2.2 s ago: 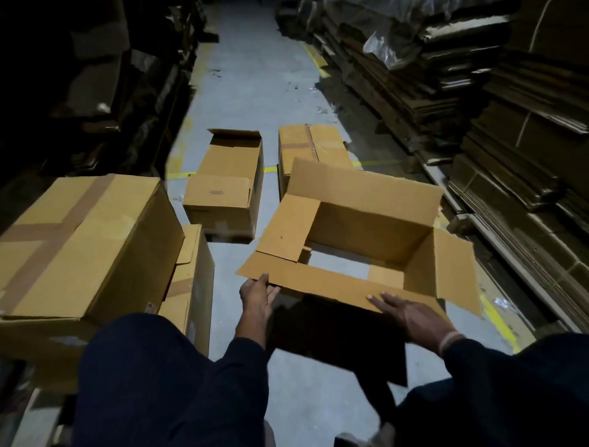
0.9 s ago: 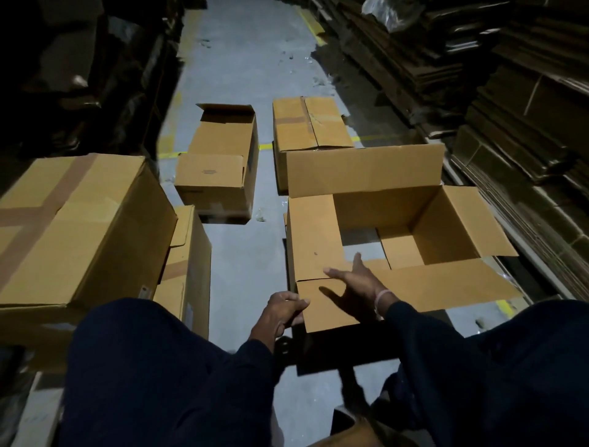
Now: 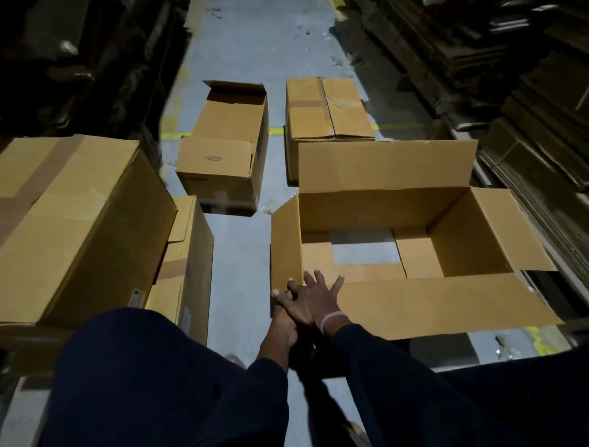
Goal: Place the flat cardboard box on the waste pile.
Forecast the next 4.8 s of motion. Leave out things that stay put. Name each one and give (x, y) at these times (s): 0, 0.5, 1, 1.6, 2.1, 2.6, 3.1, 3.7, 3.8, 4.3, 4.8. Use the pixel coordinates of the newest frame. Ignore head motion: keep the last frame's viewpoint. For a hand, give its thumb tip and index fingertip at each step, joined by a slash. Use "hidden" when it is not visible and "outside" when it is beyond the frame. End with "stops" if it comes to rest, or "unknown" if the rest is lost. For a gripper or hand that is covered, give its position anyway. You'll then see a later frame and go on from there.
open brown cardboard box with black logo: (391, 244) (393, 244) (416, 233) (403, 217) (418, 220) (431, 189) (427, 186) (448, 219) (434, 228) (401, 233) (398, 231)
left hand: (277, 290)/(294, 301) (299, 269)/(304, 275) (302, 229)/(312, 240) (349, 187)/(341, 173) (375, 198)/(373, 160) (445, 185)/(435, 164) (472, 193)/(464, 167) (412, 159)/(400, 170) (382, 155)/(355, 180) (365, 160)/(343, 181) (365, 220)/(341, 228)
right hand: (276, 290)/(290, 281) (310, 351)/(319, 290) (313, 314)/(332, 265) (287, 301)/(307, 260) (454, 213)/(449, 215) (507, 185)/(504, 166) (519, 173)/(524, 162) (579, 120)/outside (561, 125)/outside (473, 212)/(515, 184) (509, 264)/(499, 268)

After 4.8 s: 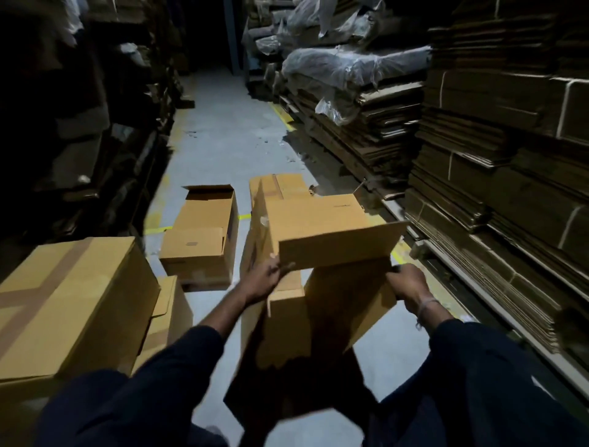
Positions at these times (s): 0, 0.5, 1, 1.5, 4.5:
open brown cardboard box with black logo: (318, 272) (347, 276) (361, 301) (365, 298) (321, 229)
left hand: (292, 267)/(282, 276) (349, 288)/(348, 262) (353, 312)/(364, 283) (352, 322)/(370, 293) (320, 244)/(316, 236)
right hand: (391, 283)/(388, 288) (475, 260)/(452, 275) (442, 281)/(445, 278) (428, 286)/(429, 284) (323, 257)/(319, 276)

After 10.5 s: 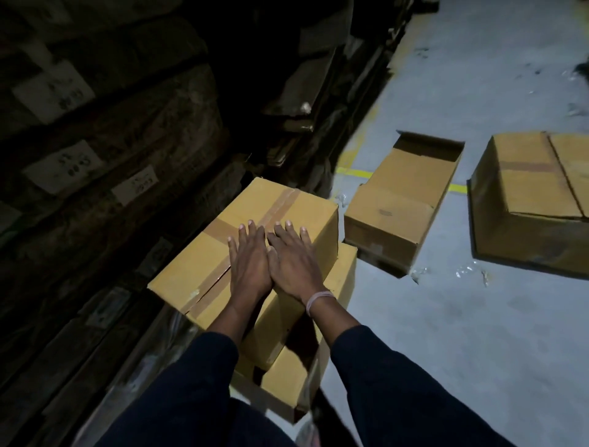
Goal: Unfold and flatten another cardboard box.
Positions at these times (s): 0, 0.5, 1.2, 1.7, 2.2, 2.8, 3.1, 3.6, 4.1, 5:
taped cardboard box with white handwritten label: (253, 263) (246, 271) (257, 289) (299, 318) (371, 344) (470, 438) (465, 414) (472, 390) (463, 381) (483, 371)
left hand: (271, 246)/(256, 223) (280, 280)/(258, 238) (249, 294)/(202, 256) (287, 368)/(253, 274) (349, 410)/(320, 290) outside/(408, 395) outside/(397, 384) (406, 395)/(387, 385) (375, 397)/(370, 402) (394, 352)/(392, 346)

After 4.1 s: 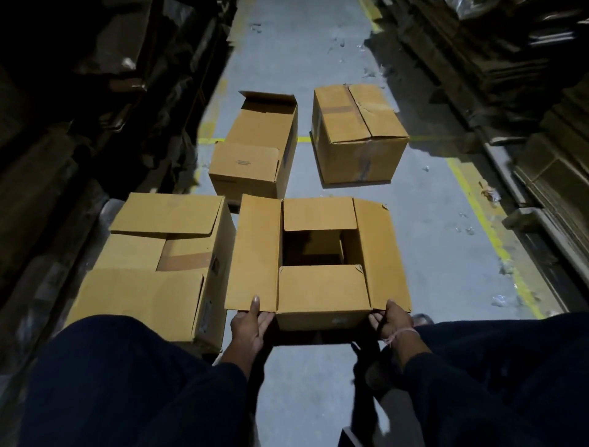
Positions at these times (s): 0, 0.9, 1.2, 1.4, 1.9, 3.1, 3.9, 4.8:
taped cardboard box with white handwritten label: (318, 263) (323, 245) (322, 244) (318, 247) (325, 267) (342, 260) (366, 250) (380, 249)
left hand: (260, 301)/(260, 310) (262, 256)/(262, 255) (276, 224)/(277, 223) (299, 231)/(296, 227) (332, 290)/(332, 273) (302, 299)/(300, 285) (356, 307)/(360, 287) (357, 292)/(339, 299)
right hand: (387, 299)/(381, 306) (378, 286)/(368, 289) (363, 296)/(362, 295) (355, 272)/(349, 286) (316, 265)/(336, 232) (359, 290)/(342, 260) (349, 277)/(395, 251) (392, 276)/(422, 254)

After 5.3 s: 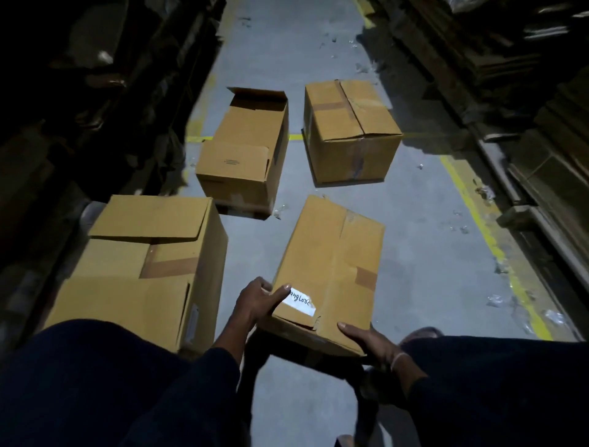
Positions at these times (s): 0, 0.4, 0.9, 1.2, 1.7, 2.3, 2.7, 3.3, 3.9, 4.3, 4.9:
taped cardboard box with white handwritten label: (327, 277) (292, 288) (290, 287) (289, 287) (289, 288) (290, 288) (287, 287) (287, 285) stops
strip of clear packing tape: (347, 223) (287, 233) (286, 234) (286, 234) (286, 234) (285, 230) (290, 225) (292, 216) (287, 218) (289, 216) (294, 210)
left hand: (291, 284)/(273, 292) (283, 312)/(240, 299) (297, 298)/(274, 274) (295, 297)/(273, 274) (295, 298)/(273, 274) (283, 277)/(264, 251) (283, 278)/(265, 251) (286, 279)/(268, 251) (292, 285)/(285, 256) stops
right hand: (336, 328)/(344, 317) (317, 343)/(325, 316) (294, 271)/(319, 241) (286, 256)/(315, 228) (285, 255)/(291, 245) (292, 254)/(286, 250) (303, 214)/(300, 217) (295, 213)/(294, 207) (289, 214)/(289, 215) (291, 212)/(290, 212) (303, 201)/(304, 202)

